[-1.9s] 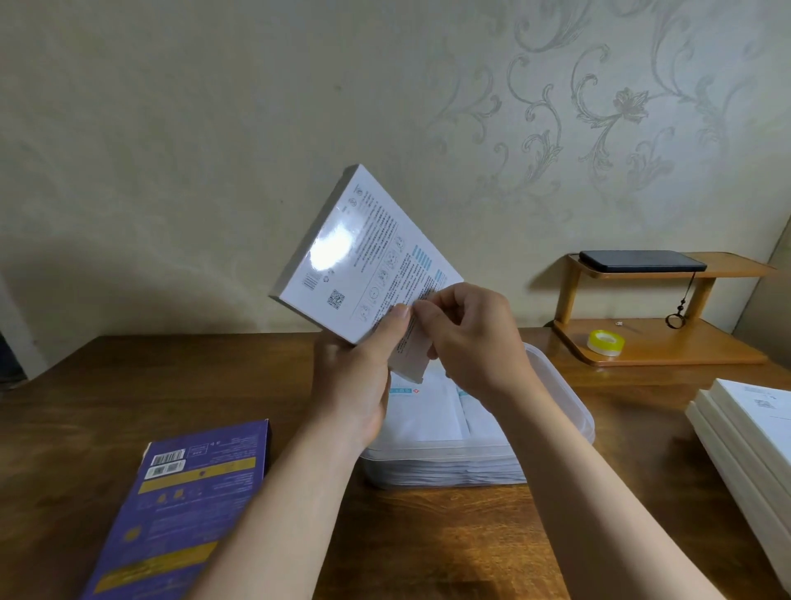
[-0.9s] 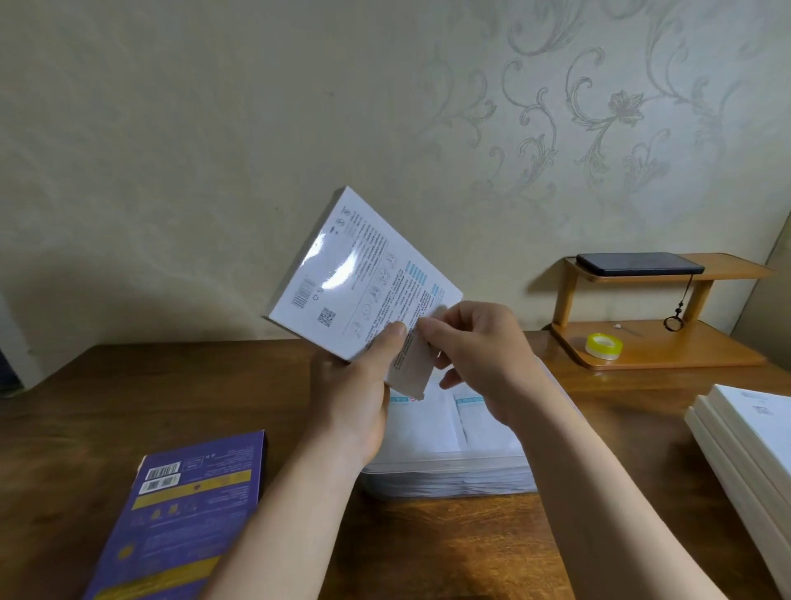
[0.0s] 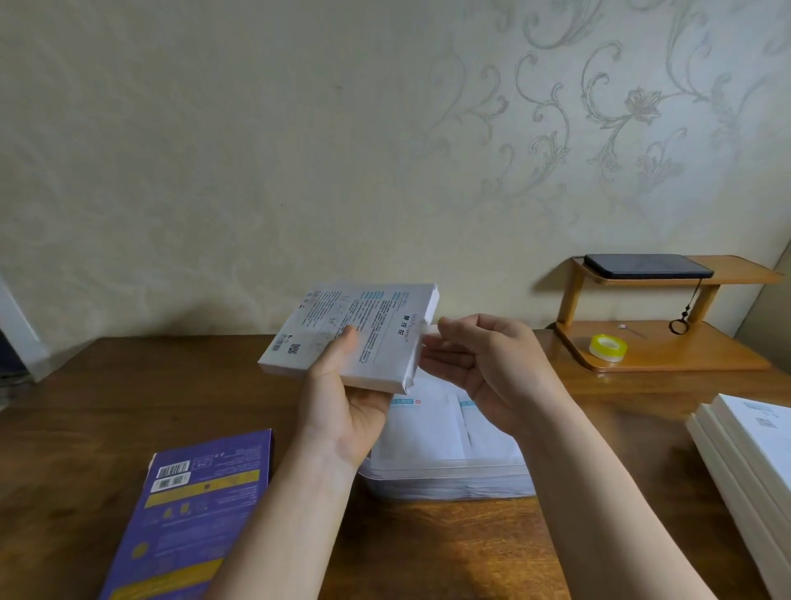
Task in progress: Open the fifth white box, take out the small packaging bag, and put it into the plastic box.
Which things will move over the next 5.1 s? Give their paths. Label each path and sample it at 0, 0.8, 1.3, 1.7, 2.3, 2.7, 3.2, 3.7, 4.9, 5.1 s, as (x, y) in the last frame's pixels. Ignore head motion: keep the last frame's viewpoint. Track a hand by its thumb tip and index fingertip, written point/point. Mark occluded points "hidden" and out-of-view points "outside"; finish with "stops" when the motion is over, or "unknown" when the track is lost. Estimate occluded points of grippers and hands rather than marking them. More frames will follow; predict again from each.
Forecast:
white printed cardboard box: (353, 332) (353, 333) (343, 325) (358, 319) (357, 330) (367, 328) (386, 339) (347, 320) (371, 320) (372, 323)
left hand: (358, 328)/(361, 314) (355, 328)/(362, 318) (355, 325)/(360, 306) (379, 330)/(367, 298) (352, 323)/(364, 312) (348, 316)/(385, 317) (372, 330)/(392, 331) (349, 314)/(364, 310) (399, 332)/(404, 311) (405, 332)/(406, 311)
right hand: (438, 327)/(444, 338) (446, 337)/(443, 337) (452, 302)/(445, 330) (425, 336)/(435, 332) (439, 339)/(433, 331) (426, 336)/(451, 308) (478, 304)/(475, 303) (431, 314)/(428, 298) (448, 333)/(446, 342) (444, 338)/(452, 335)

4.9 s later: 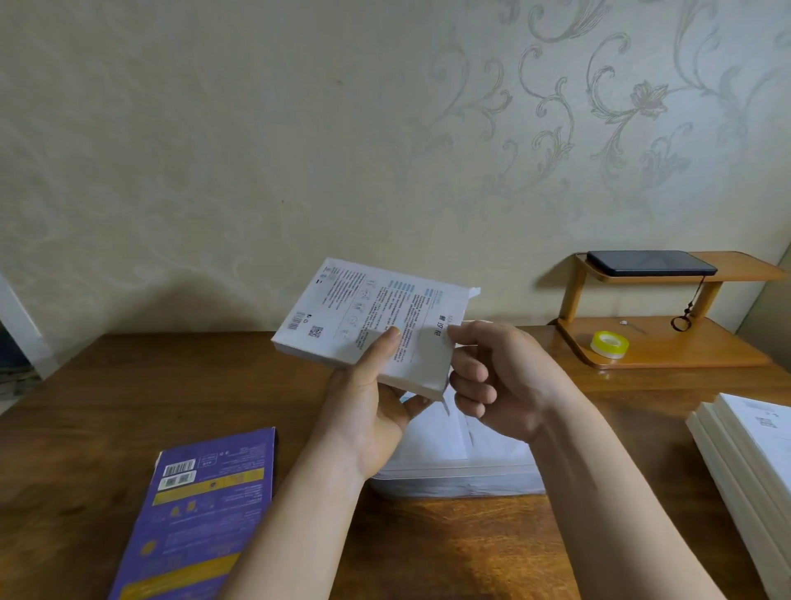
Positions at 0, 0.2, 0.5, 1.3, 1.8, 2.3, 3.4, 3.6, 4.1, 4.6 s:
white printed cardboard box: (373, 322) (375, 324) (370, 321) (333, 327) (313, 331) (332, 330) (347, 329) (347, 329) (350, 329) (356, 330)
white sachet with teal label: hidden hidden hidden (402, 296) (485, 329) (500, 370) (493, 420) (494, 420) (494, 418) (486, 433)
left hand: (401, 334)/(406, 312) (407, 334)/(408, 311) (404, 331)/(406, 304) (350, 318)/(355, 314) (329, 320)/(341, 316) (349, 325)/(360, 318) (366, 327)/(374, 320) (367, 326)/(373, 318) (367, 328)/(376, 320) (378, 331)/(383, 315)
right hand: (450, 335)/(449, 344) (447, 338)/(454, 336) (437, 332)/(444, 341) (420, 259)/(419, 274) (539, 310)/(523, 276) (516, 305)/(513, 309) (448, 435)/(458, 384) (448, 439)/(465, 386) (460, 449)/(461, 395) (444, 338)/(434, 346)

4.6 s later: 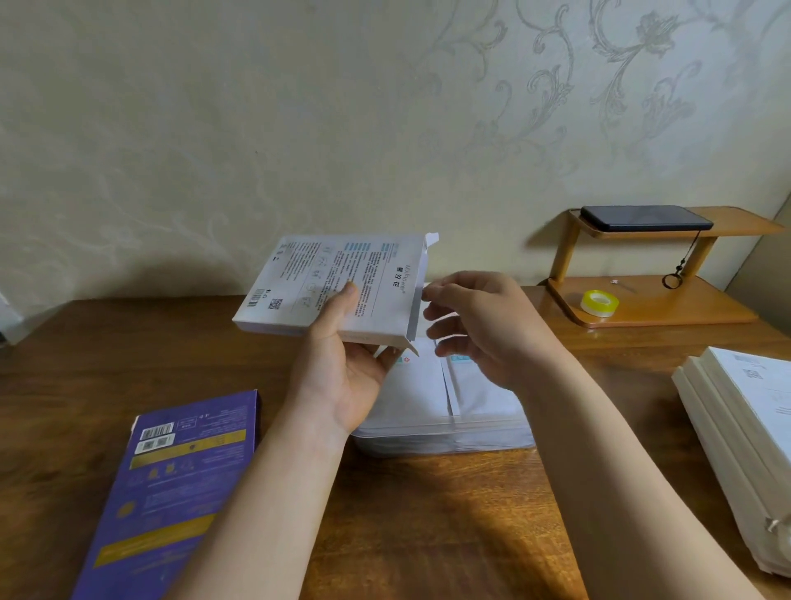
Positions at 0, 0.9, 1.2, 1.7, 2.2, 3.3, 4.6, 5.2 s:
white printed cardboard box: (336, 286) (340, 286) (342, 285) (319, 280) (308, 290) stops
white sachet with teal label: hidden (431, 289) (427, 280) (385, 239) (445, 206) (407, 378) (400, 382) (402, 382)
left hand: (360, 287)/(365, 270) (365, 287)/(372, 270) (358, 284)/(367, 273) (319, 270)/(342, 268) (322, 273)/(347, 271) (317, 281)/(331, 279) (322, 282)/(334, 277) (324, 280)/(339, 277)
right hand: (430, 294)/(420, 303) (424, 299)/(420, 290) (422, 289)/(424, 295) (417, 231)/(393, 238) (510, 165)/(506, 174) (396, 332)/(388, 308) (382, 415)/(359, 352) (425, 413)/(402, 343)

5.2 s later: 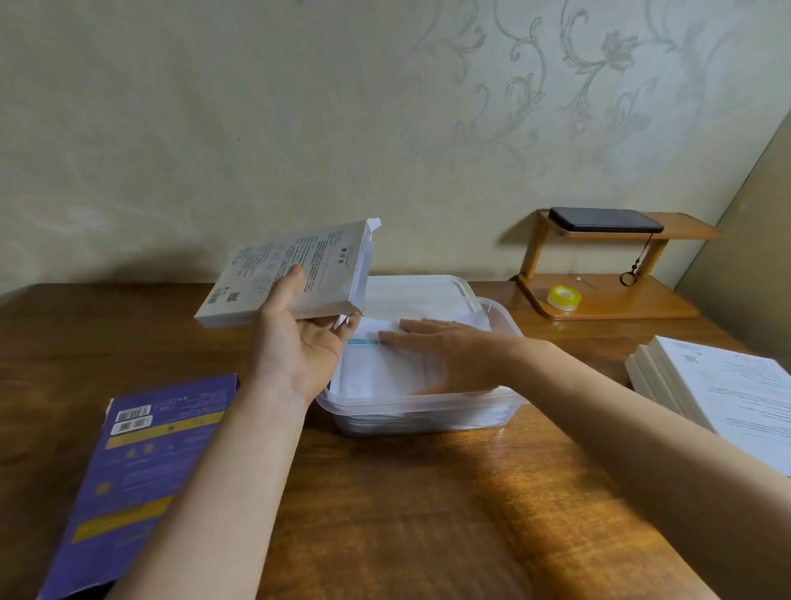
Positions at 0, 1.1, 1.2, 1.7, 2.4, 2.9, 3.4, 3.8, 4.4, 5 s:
white printed cardboard box: (290, 272) (298, 269) (293, 270) (298, 273) (309, 273) (311, 272) (312, 274) (311, 274) (311, 274) (305, 273)
white sachet with teal label: hidden (382, 271) (387, 261) (423, 241) (467, 336) (460, 358) (457, 359) (458, 359) (446, 356) (446, 356)
left hand: (308, 266)/(322, 264) (320, 268)/(327, 261) (315, 267)/(323, 260) (322, 266)/(330, 265) (335, 267)/(336, 262) (336, 269)/(336, 262) (338, 268)/(341, 261) (337, 267)/(341, 262) (335, 269)/(339, 263) (329, 269)/(341, 257)
right hand: (402, 395)/(380, 330) (385, 271)/(383, 272) (400, 254)/(396, 256) (469, 229)/(453, 213) (466, 279)/(453, 288) (462, 309)/(447, 300) (420, 390)/(408, 329) (423, 397)/(407, 328) (408, 318)/(411, 306) (373, 297)/(361, 286)

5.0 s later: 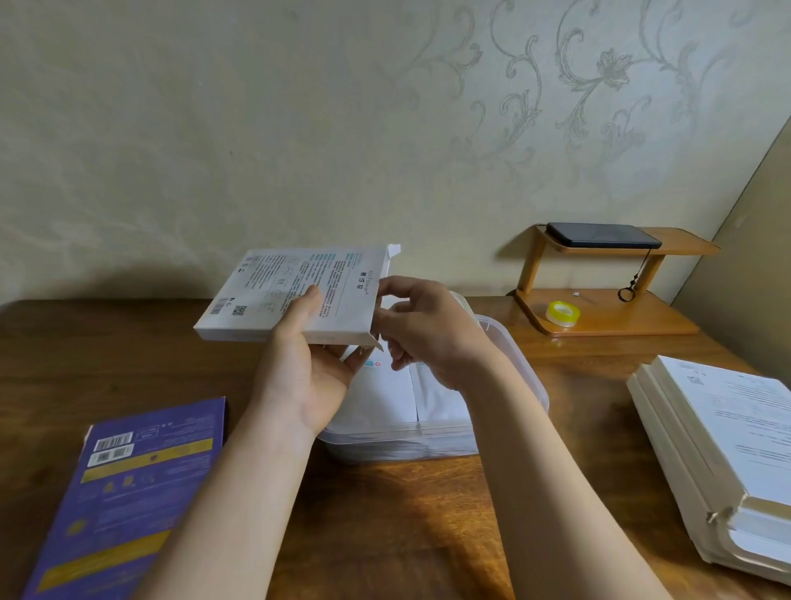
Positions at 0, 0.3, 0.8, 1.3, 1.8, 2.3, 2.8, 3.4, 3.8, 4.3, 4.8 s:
white printed cardboard box: (298, 292) (300, 292) (305, 294) (302, 293) (289, 293) (271, 286) (272, 292) (272, 292) (275, 291) (277, 290) (280, 286)
white sachet with teal label: hidden hidden hidden hidden (401, 296) (444, 272) (387, 363) (371, 382) (368, 386) (367, 387) (374, 385)
left hand: (323, 289)/(336, 275) (329, 291)/(338, 276) (336, 292)/(343, 277) (330, 291)/(336, 274) (316, 289)/(327, 278) (293, 281)/(308, 272) (296, 287)/(308, 278) (297, 288)/(308, 278) (300, 287)/(307, 276) (304, 289)/(308, 278) (309, 287)/(319, 270)
right hand: (369, 318)/(356, 306) (379, 329)/(366, 301) (378, 332)/(345, 318) (395, 315)/(375, 321) (446, 311)/(409, 279) (480, 260)/(482, 252) (403, 326)/(393, 325) (350, 393)/(352, 328) (337, 416)/(327, 352) (335, 421)/(324, 348) (382, 296)/(374, 293)

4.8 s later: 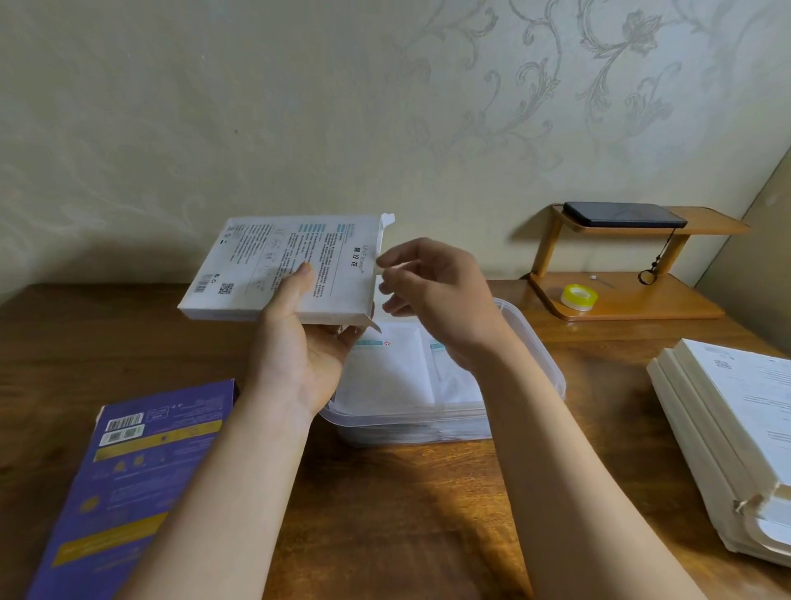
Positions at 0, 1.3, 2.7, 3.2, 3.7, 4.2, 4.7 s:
white printed cardboard box: (287, 266) (292, 266) (295, 264) (296, 263) (297, 264) (302, 263) (354, 263)
white sachet with teal label: hidden (437, 254) (465, 364) (467, 363) (472, 369) stops
left hand: (316, 267)/(326, 250) (324, 271)/(322, 251) (325, 269)/(324, 252) (325, 269)/(324, 252) (324, 270)/(324, 252) (326, 267)/(335, 248) (355, 254)/(376, 249)
right hand: (392, 276)/(384, 272) (469, 256)/(463, 227) (420, 399)/(415, 324) (445, 401)/(436, 315) (423, 396)/(430, 320) (395, 317)/(368, 276) (457, 295)/(425, 279)

